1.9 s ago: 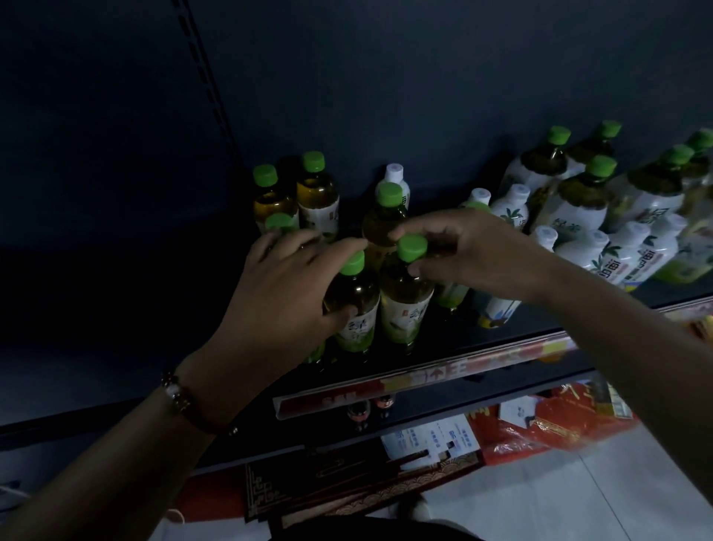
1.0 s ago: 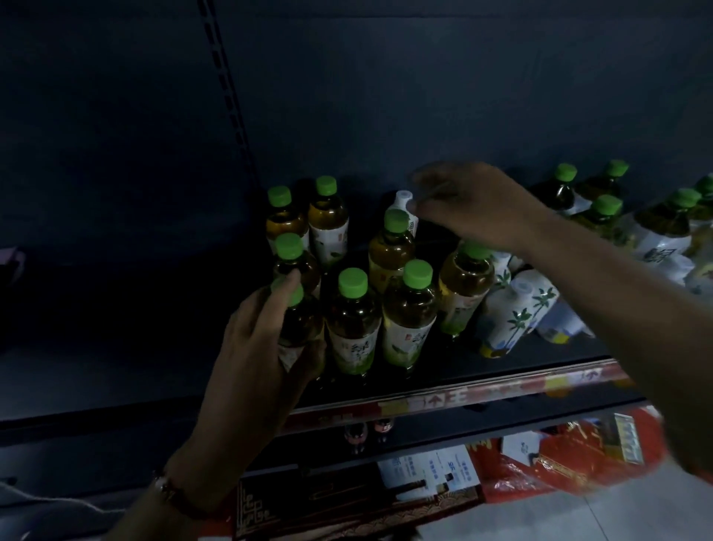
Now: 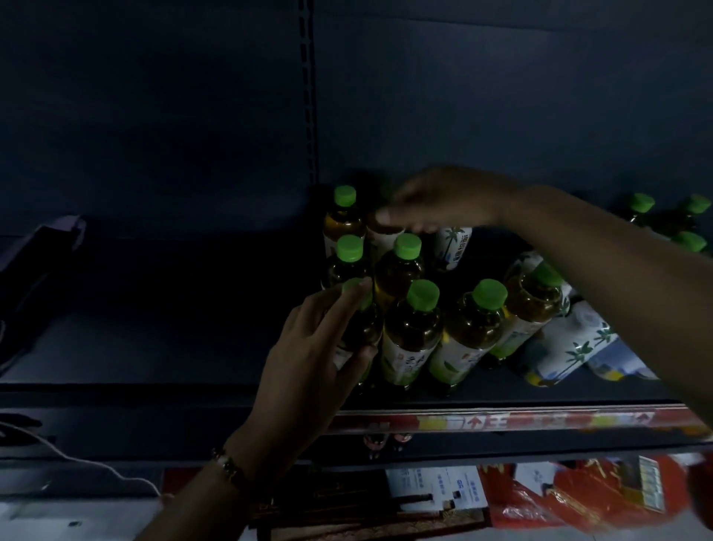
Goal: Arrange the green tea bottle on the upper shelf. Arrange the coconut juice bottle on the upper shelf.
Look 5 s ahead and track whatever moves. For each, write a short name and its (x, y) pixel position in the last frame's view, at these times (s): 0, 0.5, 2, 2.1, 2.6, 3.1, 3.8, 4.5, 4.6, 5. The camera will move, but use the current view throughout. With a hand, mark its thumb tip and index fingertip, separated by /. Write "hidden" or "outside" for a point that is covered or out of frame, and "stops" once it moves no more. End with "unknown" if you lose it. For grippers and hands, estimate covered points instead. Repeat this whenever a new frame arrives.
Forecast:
small green tea bottle: (384, 226) (423, 227) (453, 269) stops
small green tea bottle: (526, 311) (526, 311) (526, 311) (526, 311) (518, 282) (433, 216) (391, 229) stops
white coconut juice bottle: (568, 340) (568, 340) (568, 340) (568, 340) (568, 340) (568, 340) (568, 340) (568, 340) (577, 338) (605, 332)
left hand: (372, 349)/(360, 272) (372, 351)/(360, 278) (382, 343)/(367, 262) (398, 304)/(375, 224) (435, 321)/(410, 218) (400, 337)/(373, 233) (397, 349)/(365, 245) (415, 349)/(397, 283) (488, 369)/(486, 314) (602, 368)/(588, 299)
right hand: (379, 217)/(393, 223) (421, 208)/(433, 204) (393, 201)/(388, 181) (457, 220)/(460, 207) (524, 259)/(542, 254) (430, 195)/(454, 192) (393, 250)/(390, 201) (444, 326)/(437, 264) (502, 314)/(496, 268) (619, 313)/(600, 288)

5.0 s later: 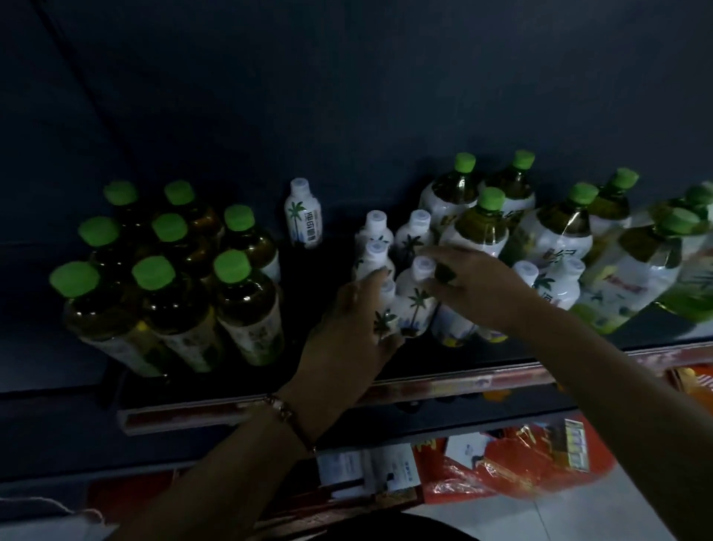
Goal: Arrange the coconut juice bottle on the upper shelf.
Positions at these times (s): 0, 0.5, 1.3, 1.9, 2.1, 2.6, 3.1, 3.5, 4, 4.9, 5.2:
white coconut juice bottle: (381, 309) (359, 331) hidden hidden hidden (353, 330) stops
white coconut juice bottle: (416, 298) (406, 313) (406, 324) (407, 327) (403, 329) stops
white coconut juice bottle: (373, 264) (373, 264) (373, 264) (373, 264) (373, 264) (374, 271) (348, 274) (342, 271) stops
white coconut juice bottle: (374, 232) (374, 232) (374, 232) (374, 232) (374, 232) (374, 232) (375, 239) (376, 245) (389, 272) stops
white coconut juice bottle: (413, 235) (413, 235) (413, 235) (413, 235) (413, 235) (413, 235) (413, 235) (413, 235) (420, 247) (434, 271) (433, 270)
left hand: (403, 334)/(385, 265) (354, 344)/(354, 276) (413, 331)/(415, 261) (410, 328)/(417, 273) (403, 337)/(408, 278) (354, 345)/(338, 284) (354, 350)/(339, 292) (356, 347)/(344, 282) (353, 340)/(348, 284) (395, 332)/(384, 279) (381, 328)/(368, 276)
right hand: (420, 276)/(414, 253) (402, 299)/(397, 276) (471, 295)/(458, 261) (441, 303)/(463, 289) (440, 308)/(455, 294) (378, 270)/(357, 246) (330, 272)/(340, 263) (374, 229)/(370, 213) (386, 266)/(399, 256) (421, 262)/(438, 259) (367, 217)/(377, 211)

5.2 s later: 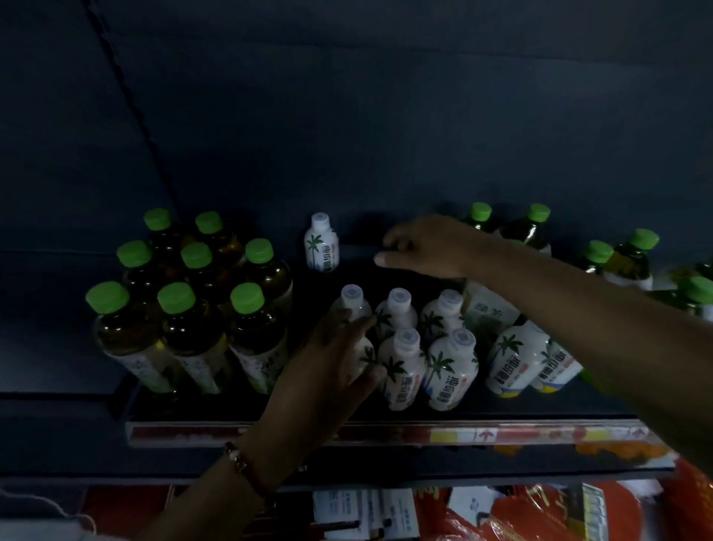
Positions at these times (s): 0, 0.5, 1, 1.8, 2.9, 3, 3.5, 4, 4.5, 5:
white coconut juice bottle: (321, 243) (322, 249) (356, 275) stops
white coconut juice bottle: (517, 359) (517, 359) (517, 359) (521, 358) (392, 275) stops
white coconut juice bottle: (557, 366) (557, 366) (557, 366) (557, 366) (557, 366) (557, 366) (574, 310) (439, 274) (430, 274) (430, 274)
left hand: (380, 369)/(372, 315) (354, 351)/(359, 308) (353, 357)/(357, 309) (463, 380)/(466, 335) (418, 365)/(413, 322) (427, 364)/(421, 318) (450, 379)/(438, 305) (415, 386)/(410, 323) (397, 390)/(395, 312) (376, 389)/(363, 320)
right hand: (377, 259)/(388, 252) (319, 236)/(315, 232) (353, 272)/(341, 265) (525, 345)/(524, 323) (452, 253)/(443, 242) (529, 265)/(535, 271) (599, 280)/(594, 277) (438, 265)/(437, 260) (430, 302)/(429, 285) (455, 374)/(437, 316)

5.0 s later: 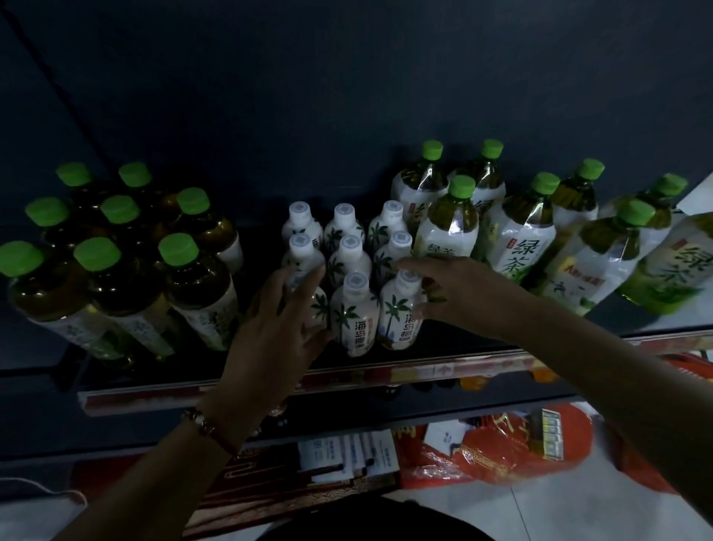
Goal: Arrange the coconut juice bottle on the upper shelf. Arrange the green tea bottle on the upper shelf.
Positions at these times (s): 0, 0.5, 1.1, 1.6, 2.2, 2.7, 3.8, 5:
large green tea bottle: (447, 231) (447, 231) (477, 261) (485, 289) (477, 279) stops
large green tea bottle: (518, 233) (518, 233) (540, 248) (559, 282) stops
large green tea bottle: (592, 261) (592, 261) (592, 261) (592, 261) (611, 274) (611, 277) (599, 274) (598, 277)
large green tea bottle: (419, 185) (419, 185) (419, 185) (419, 185) (419, 185) (419, 185) (419, 185) (463, 218)
large green tea bottle: (480, 178) (480, 178) (480, 178) (480, 178) (480, 178) (480, 178) (480, 178) (522, 212)
left hand: (333, 335)/(315, 268) (400, 316)/(376, 250) (497, 224)/(503, 198) (513, 257)/(529, 231) (597, 281)/(603, 219) (610, 275)/(610, 192) (538, 283)/(512, 212) (519, 182)/(500, 162)
right hand: (410, 314)/(391, 260) (463, 261)/(459, 233) (547, 208)/(546, 191) (565, 237)/(557, 216) (648, 240)/(638, 215) (640, 236)/(636, 206) (616, 250)/(606, 227) (536, 193)/(524, 186)

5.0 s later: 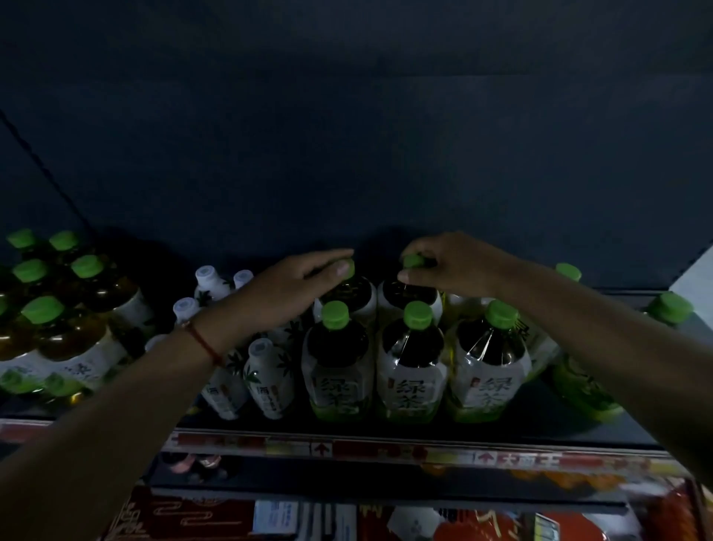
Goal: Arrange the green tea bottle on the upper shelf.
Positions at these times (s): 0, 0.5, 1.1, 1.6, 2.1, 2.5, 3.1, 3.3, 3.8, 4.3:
large green tea bottle: (548, 318) (548, 318) (548, 318) (548, 318) (548, 318) (548, 318) (550, 314) (542, 310) (511, 279) (377, 247)
left hand: (349, 268)/(357, 244) (343, 385)/(363, 298) (413, 385)/(431, 299) (412, 385)/(429, 301) (420, 384)/(434, 296) (426, 385)/(435, 293) (511, 387)/(515, 309) (501, 385)/(515, 309) (461, 362)/(427, 298) (363, 367)/(354, 299)
right hand: (400, 275)/(403, 266) (400, 272)/(397, 267) (464, 277)/(463, 264) (474, 264)/(482, 251) (464, 276)/(475, 271) (482, 372)/(474, 296) (542, 270)/(568, 260) (546, 276)/(555, 268) (511, 244)/(523, 240) (378, 232)/(381, 222)

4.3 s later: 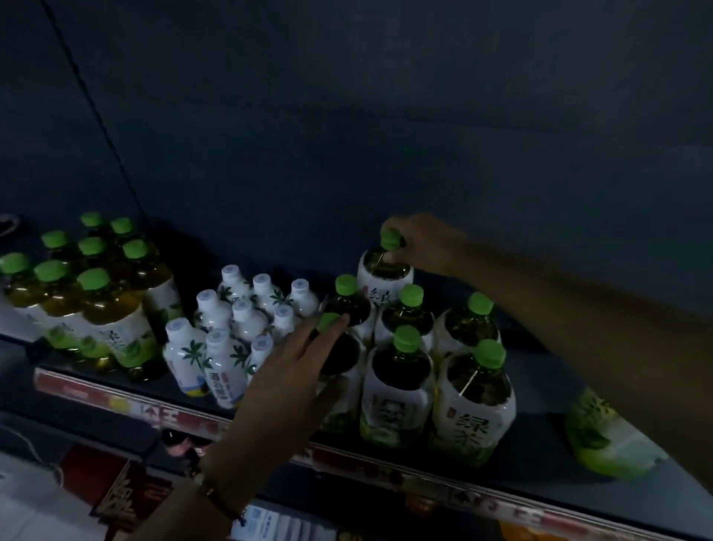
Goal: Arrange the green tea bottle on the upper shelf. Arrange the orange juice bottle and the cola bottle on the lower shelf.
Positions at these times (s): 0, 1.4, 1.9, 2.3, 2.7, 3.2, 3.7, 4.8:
large green tea bottle: (384, 271) (363, 272) (363, 272) (363, 272) (363, 272) (357, 272) (341, 268) hidden
large green tea bottle: (616, 429) (617, 420) (621, 395) (482, 260) (408, 277) (405, 277) (388, 275) hidden
orange juice bottle: (421, 505) (421, 505) (421, 505) hidden hidden hidden hidden (428, 483)
orange juice bottle: (520, 536) (520, 536) (520, 536) hidden hidden hidden hidden (536, 522)
left hand: (346, 377)/(346, 311) (501, 403)/(518, 328) (459, 373)/(469, 312) (362, 317)/(362, 277) (333, 248)/(346, 252) (361, 255)/(368, 255) (333, 387)/(358, 311) (436, 537)/(418, 505)
right hand: (386, 257)/(390, 248) (624, 369)/(663, 335) (633, 349)/(651, 351) (487, 237)/(494, 215) (413, 274)/(407, 255) (406, 272)/(401, 252) (380, 391)/(376, 318) outside

